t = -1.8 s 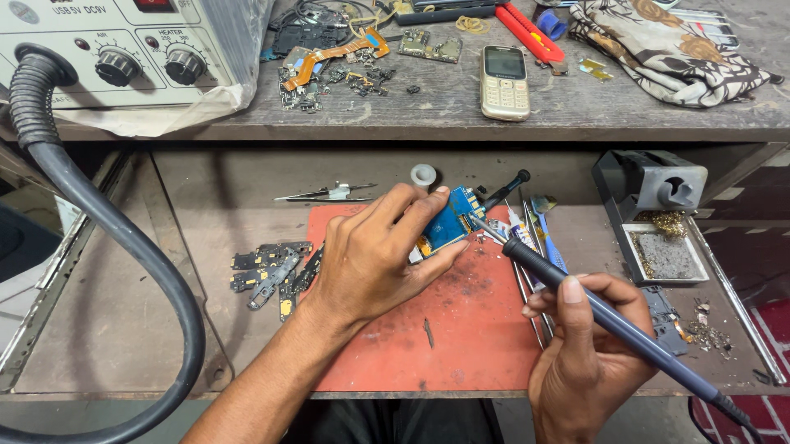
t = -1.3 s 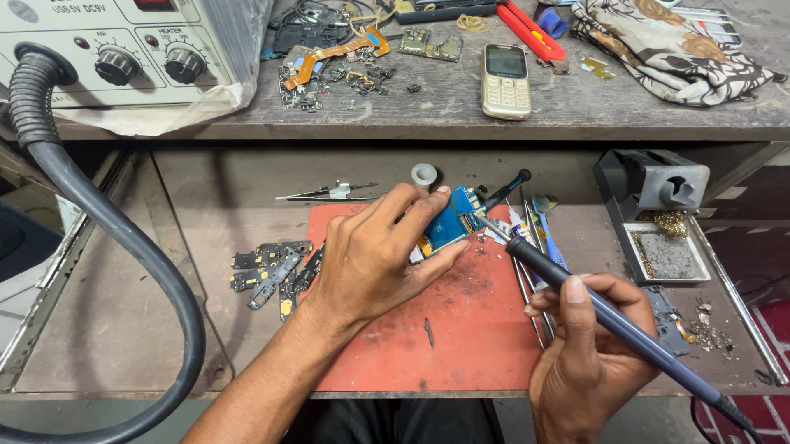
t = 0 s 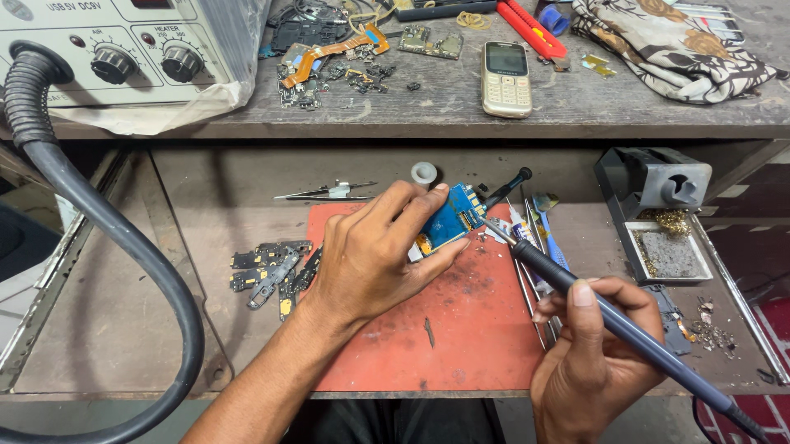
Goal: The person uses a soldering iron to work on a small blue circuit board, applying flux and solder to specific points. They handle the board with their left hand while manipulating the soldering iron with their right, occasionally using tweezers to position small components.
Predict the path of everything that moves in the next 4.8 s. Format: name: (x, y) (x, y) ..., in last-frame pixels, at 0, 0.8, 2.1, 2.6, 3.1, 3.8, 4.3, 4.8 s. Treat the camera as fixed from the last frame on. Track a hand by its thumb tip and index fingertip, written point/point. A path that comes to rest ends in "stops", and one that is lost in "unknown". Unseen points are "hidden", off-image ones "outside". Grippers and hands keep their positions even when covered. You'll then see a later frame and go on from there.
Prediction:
blue phone circuit board with screen: (436, 227) (436, 228) (417, 295) (402, 268) (411, 284) (410, 275) stops
left hand: (461, 247)/(442, 190) (462, 248)/(444, 190) (434, 319)/(423, 269) (408, 298)/(414, 247) (428, 311)/(435, 254) (418, 301)/(429, 250) (423, 309)/(431, 257) (436, 306)/(424, 259)
right hand: (580, 288)/(588, 290) (595, 283)/(602, 285) (586, 278)/(584, 259) (593, 281)/(585, 271) (593, 281)/(590, 273) (594, 281)/(592, 276) (581, 290)/(585, 290) (586, 289)/(583, 275)

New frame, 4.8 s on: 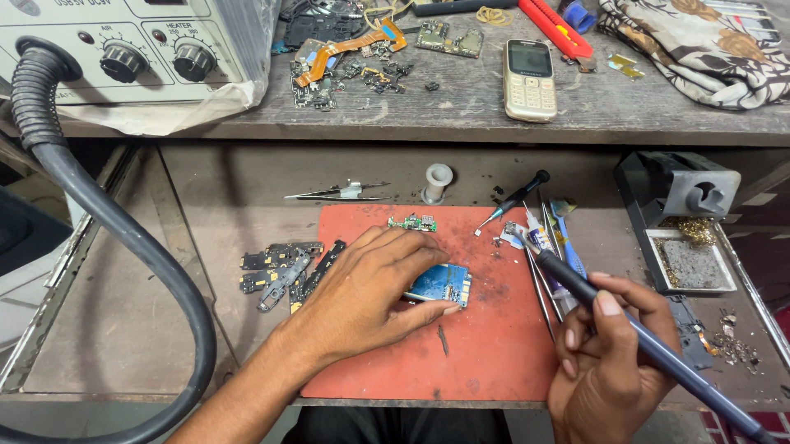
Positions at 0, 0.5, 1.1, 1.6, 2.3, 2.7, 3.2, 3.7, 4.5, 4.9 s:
soldering iron with blue-grey handle: (636, 331) (646, 323) (620, 314) (609, 314) (603, 331) (595, 328) (594, 329) (592, 326) (598, 327) (615, 333)
blue phone circuit board with screen: (423, 284) (423, 284) (423, 286) (423, 285) (402, 280) stops
left hand: (451, 316)/(439, 266) (446, 301)/(441, 266) (444, 297)/(436, 270) (444, 298)/(435, 272) (370, 213)/(372, 213) (331, 192)/(339, 226) (303, 201)/(308, 189) (274, 189)/(290, 232) (335, 221)/(320, 227) (356, 205)/(350, 209)
right hand: (608, 302)/(606, 287) (604, 345)/(615, 273) (598, 365)/(589, 271) (539, 344)/(570, 268) (549, 293)/(576, 291) (543, 291)/(568, 289) (544, 291)/(566, 289) (543, 289)/(564, 287) (549, 288)/(569, 287) (577, 287)/(594, 294)

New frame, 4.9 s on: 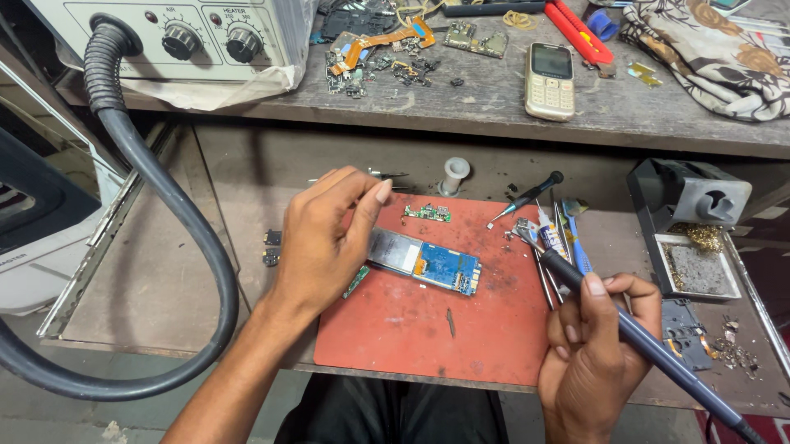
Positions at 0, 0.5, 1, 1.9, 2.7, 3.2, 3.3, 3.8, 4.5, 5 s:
soldering iron with blue-grey handle: (630, 328) (646, 339) (652, 342) (665, 349) (660, 344) (659, 341) stops
tiny silver metal connector: (522, 224) hidden hidden hidden (509, 231) (494, 233) (494, 234) (493, 235) (495, 243) (497, 243)
left hand: (386, 190)/(379, 194) (449, 234)/(448, 217) (507, 258)/(518, 230) (501, 227)/(528, 197) (485, 225)/(510, 201) (485, 233)/(501, 208) (484, 234)/(499, 209) (483, 230)/(490, 202) (487, 239)/(498, 212) (483, 249)/(501, 211)
right hand: (594, 282)/(611, 290) (626, 297)/(635, 302) (655, 311)/(662, 314) (675, 330)/(674, 331) (671, 322)/(667, 327) (670, 321)/(668, 326) (671, 321)/(668, 326) (669, 320)/(665, 325) (663, 315)/(661, 320) (661, 314)/(661, 320)

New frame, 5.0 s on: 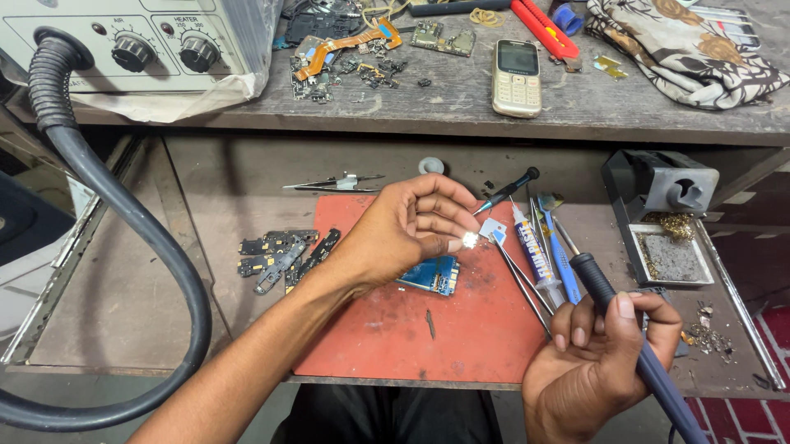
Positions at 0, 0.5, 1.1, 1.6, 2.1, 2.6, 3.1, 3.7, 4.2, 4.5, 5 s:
blue phone circuit board with screen: (417, 273) (417, 273) (417, 273) (417, 273) (417, 273) (417, 273) (417, 273) (417, 273) (400, 262) stops
tiny silver metal connector: (469, 239) (465, 238) (465, 273) (475, 290) (442, 219) (471, 224) (490, 226) stops
left hand: (455, 246)/(472, 208) (455, 245)/(473, 209) (449, 253)/(463, 227) (470, 301)/(484, 275) (438, 227)/(451, 199) (465, 233)/(484, 199) (446, 211)/(468, 192) (373, 208)/(401, 184) (351, 274)/(391, 212) (347, 272)/(384, 213) (346, 270)/(396, 210)
right hand: (629, 303)/(629, 308) (628, 302)/(629, 308) (627, 302)/(629, 307) (626, 302)/(630, 306) (623, 302)/(630, 301) (621, 302)/(630, 299) (621, 302)/(630, 300) (619, 301)/(626, 299) (617, 301)/(624, 300) stops

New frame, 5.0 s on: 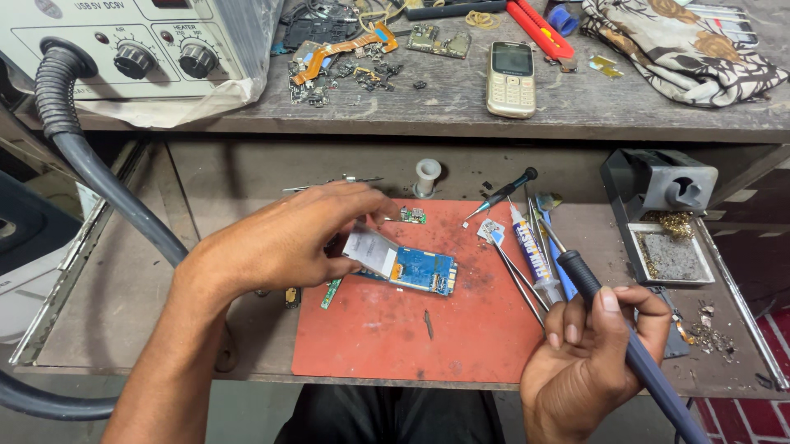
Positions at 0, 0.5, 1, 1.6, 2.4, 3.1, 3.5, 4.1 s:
blue phone circuit board with screen: (399, 265) (413, 267) (397, 266) (408, 259) (430, 235) (432, 235) (430, 234) (422, 236)
left hand: (345, 271)/(394, 211) (423, 296)/(471, 231) (358, 253)/(398, 195) (391, 287)/(416, 237) (410, 227)/(438, 214) (419, 242)/(433, 223) (415, 250)/(435, 210) (413, 234)/(425, 214)

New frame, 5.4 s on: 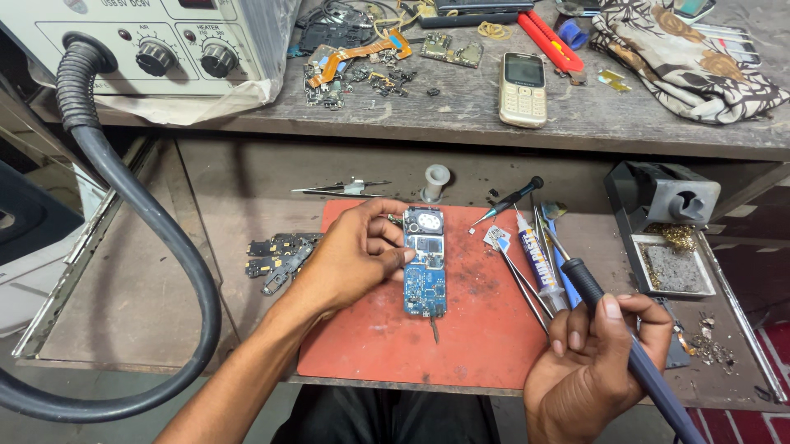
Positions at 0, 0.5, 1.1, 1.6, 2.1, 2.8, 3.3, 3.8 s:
soldering iron with blue-grey handle: (616, 331) (617, 336) (617, 335) (617, 338) (615, 338) (588, 326) (586, 316) (624, 305)
blue phone circuit board with screen: (425, 261) (424, 269) (428, 272) (431, 275) (444, 281) (454, 287) stops
left hand: (410, 256)/(414, 219) (411, 264)/(408, 227) (402, 259)/(413, 227) (410, 262)/(413, 230) (427, 275)/(425, 228) (481, 241)/(476, 237) (547, 171)/(507, 181) (552, 109)/(539, 98)
right hand: (613, 306)/(626, 302) (615, 308)/(629, 309) (612, 313)/(628, 313) (615, 311)/(627, 312) (613, 309)/(626, 311) (573, 288)/(559, 263) (558, 284)/(550, 253) (598, 273)/(591, 243)

